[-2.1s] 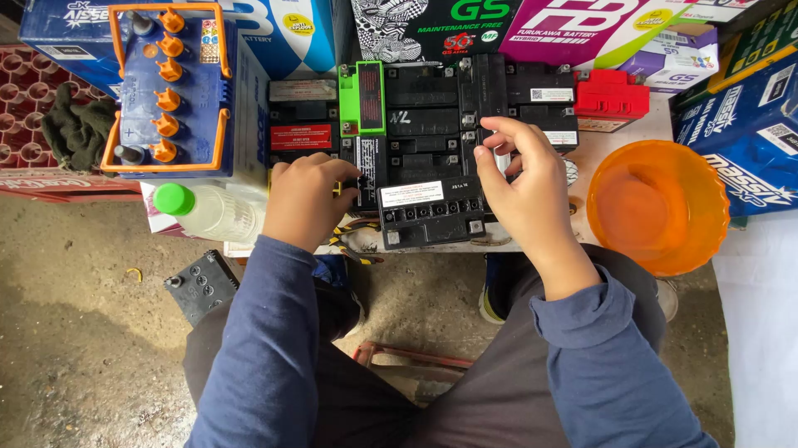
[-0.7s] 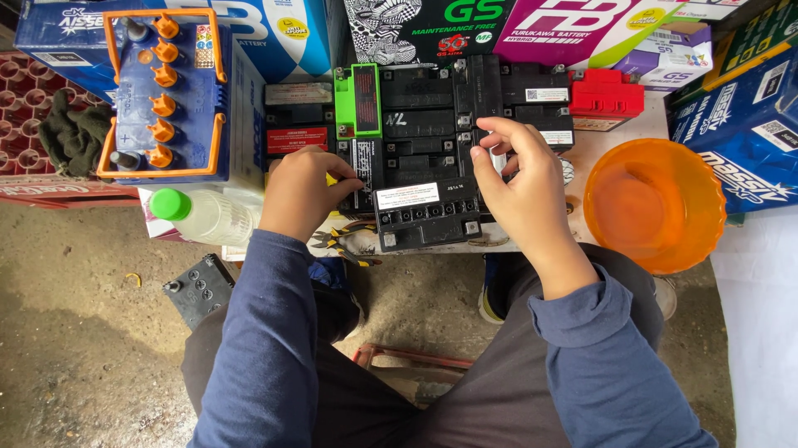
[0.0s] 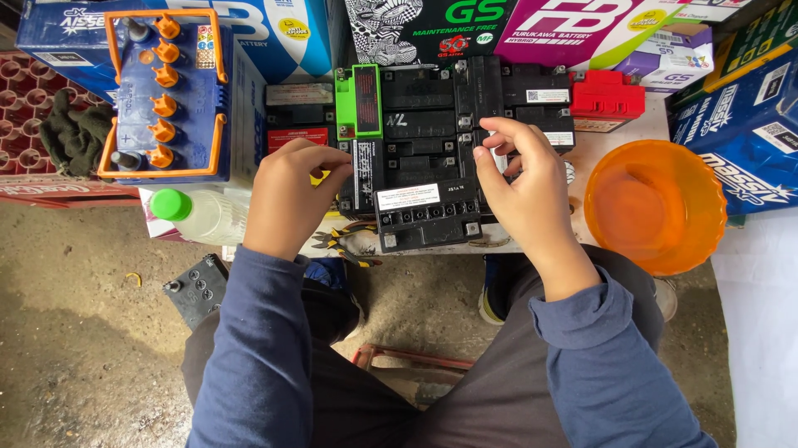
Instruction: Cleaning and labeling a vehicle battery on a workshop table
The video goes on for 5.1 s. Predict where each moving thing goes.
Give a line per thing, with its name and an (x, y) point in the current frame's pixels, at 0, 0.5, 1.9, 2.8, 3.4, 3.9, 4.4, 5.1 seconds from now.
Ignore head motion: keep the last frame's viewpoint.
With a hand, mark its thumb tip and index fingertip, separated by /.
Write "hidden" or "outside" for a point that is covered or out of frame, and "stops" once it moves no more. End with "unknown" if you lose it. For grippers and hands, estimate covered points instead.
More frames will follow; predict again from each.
small black rubber cap: (350, 163) (405, 207) (409, 212) (402, 213) (406, 216) (408, 213) (409, 217) hidden
left hand: (346, 170)/(348, 158) (398, 213)/(404, 203) (399, 218)/(408, 210) (390, 218)/(399, 211) (399, 223)/(402, 214) (400, 216)/(401, 212) (400, 222)/(403, 217) (392, 231)/(406, 225)

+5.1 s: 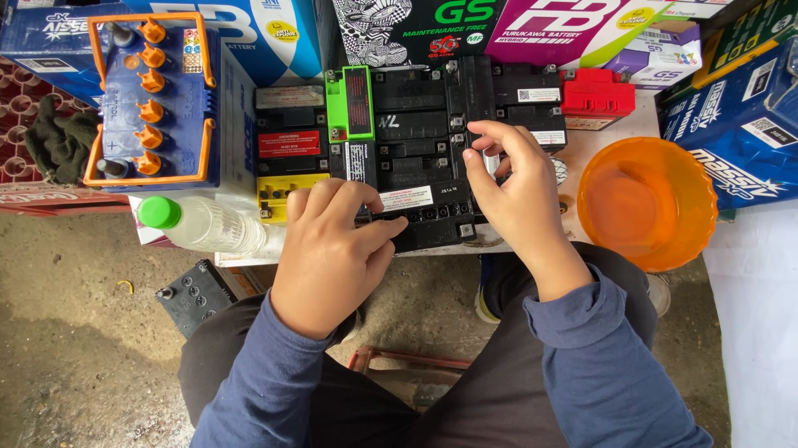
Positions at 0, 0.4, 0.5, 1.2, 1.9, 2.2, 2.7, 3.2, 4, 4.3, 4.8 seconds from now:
small black rubber cap: hidden hidden hidden hidden hidden hidden hidden hidden (356, 191) (374, 184) (416, 213)
left hand: (385, 234)/(400, 227) (380, 225)/(397, 221) (380, 225)/(395, 221) (395, 221)/(399, 214) (383, 225)/(399, 226) (378, 220)/(402, 221) (377, 224)/(397, 227) (332, 204)/(339, 186) (350, 198)/(349, 193) (368, 190)/(374, 181) (409, 215)/(410, 211)

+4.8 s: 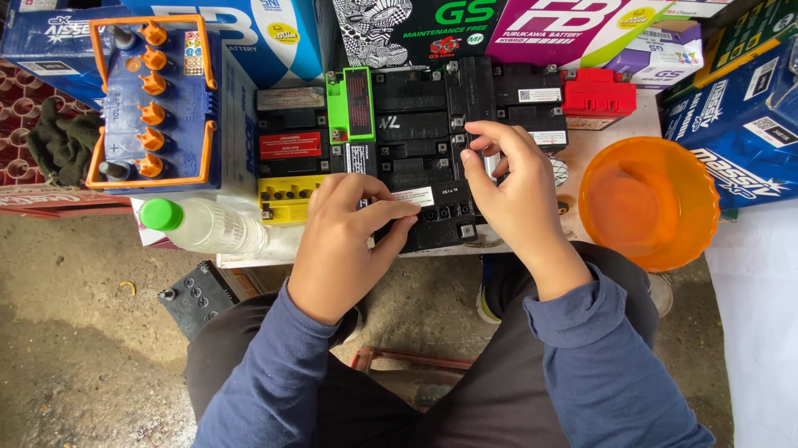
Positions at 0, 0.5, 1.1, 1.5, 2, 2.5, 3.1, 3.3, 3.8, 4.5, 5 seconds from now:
small black rubber cap: hidden hidden hidden hidden hidden hidden hidden hidden hidden (377, 180) (434, 211)
left hand: (409, 215)/(410, 212) (405, 217)/(408, 213) (394, 223)/(410, 220) (393, 225)/(412, 224) (381, 215)/(415, 220) (321, 191)/(337, 178) (358, 204)/(360, 201) (357, 199)/(359, 197) (358, 197)/(360, 197) (365, 187)/(380, 178) (427, 214)/(437, 208)

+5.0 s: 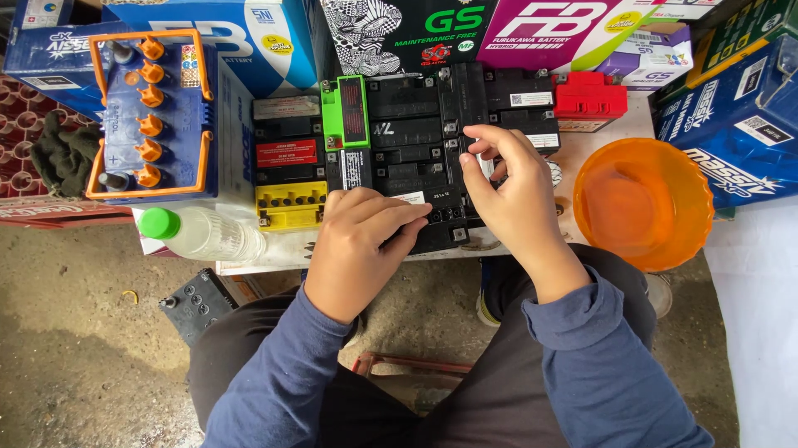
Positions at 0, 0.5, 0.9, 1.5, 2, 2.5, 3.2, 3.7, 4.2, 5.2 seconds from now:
small black rubber cap: hidden hidden hidden hidden hidden hidden (354, 163) (424, 190) (439, 189) (438, 211)
left hand: (420, 217)/(429, 211) (412, 216)/(417, 212) (405, 222)/(427, 218) (403, 220)/(422, 226) (342, 194)/(370, 169) (358, 197)/(359, 186) (350, 173)/(353, 157) (427, 196)/(417, 154) (435, 199)/(428, 164) (413, 189)/(420, 158)
right hand: (468, 157)/(466, 131) (470, 157)/(468, 132) (468, 158)/(466, 132) (468, 158)/(466, 133) (471, 157)/(469, 131) (469, 158)/(467, 133) (474, 156)/(474, 130) (432, 201)/(442, 174) (447, 190)/(447, 186) (442, 211)/(438, 204)

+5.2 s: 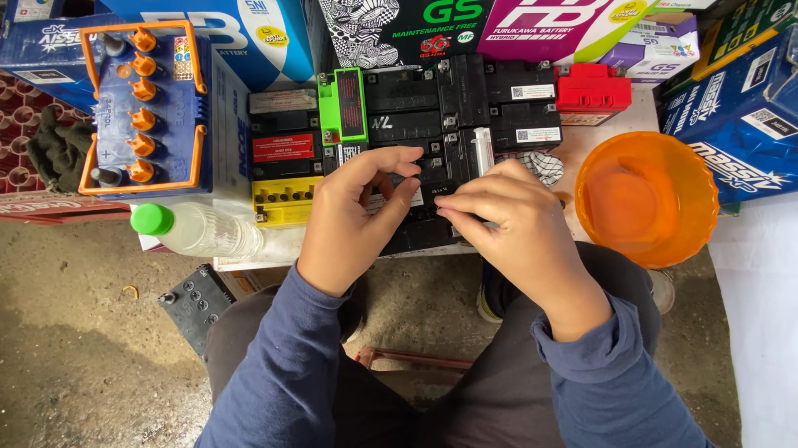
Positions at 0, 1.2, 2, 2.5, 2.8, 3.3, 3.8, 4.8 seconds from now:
right hand: (440, 207)/(436, 200) (445, 214)/(433, 201) (443, 214)/(434, 207) (447, 215)/(438, 207) (461, 216)/(439, 202) (442, 208)/(443, 206) (439, 207)/(440, 206) (463, 221)/(433, 213)

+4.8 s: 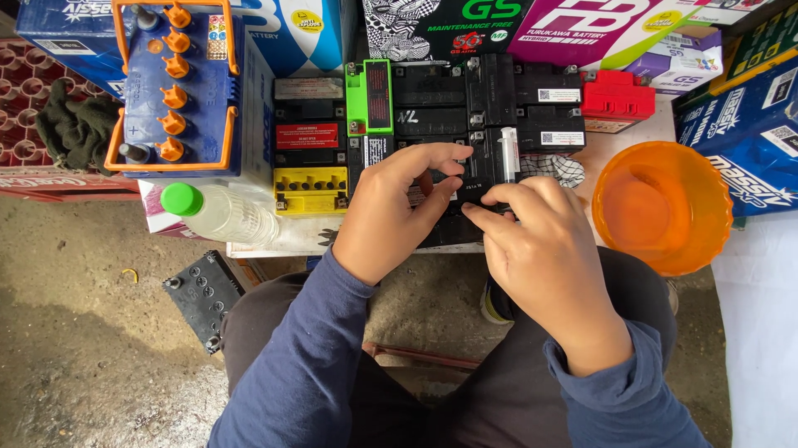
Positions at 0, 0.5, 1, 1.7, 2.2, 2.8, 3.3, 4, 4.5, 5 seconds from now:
left hand: (452, 180)/(470, 154) (471, 201)/(488, 162) (475, 197)/(488, 159) (457, 181)/(466, 142) (446, 165)/(453, 128) (443, 163)/(448, 124) (443, 168)/(448, 125) (445, 176)/(450, 133) (447, 178)/(457, 143) (449, 177)/(461, 146)
right hand: (495, 219)/(465, 209) (492, 192)/(491, 188) (490, 195)/(492, 191) (501, 206)/(494, 200) (489, 212)/(492, 206) (495, 209)/(495, 209) (490, 209)/(484, 171) (497, 203)/(485, 172) (513, 198)/(490, 191) (532, 208)/(494, 206)

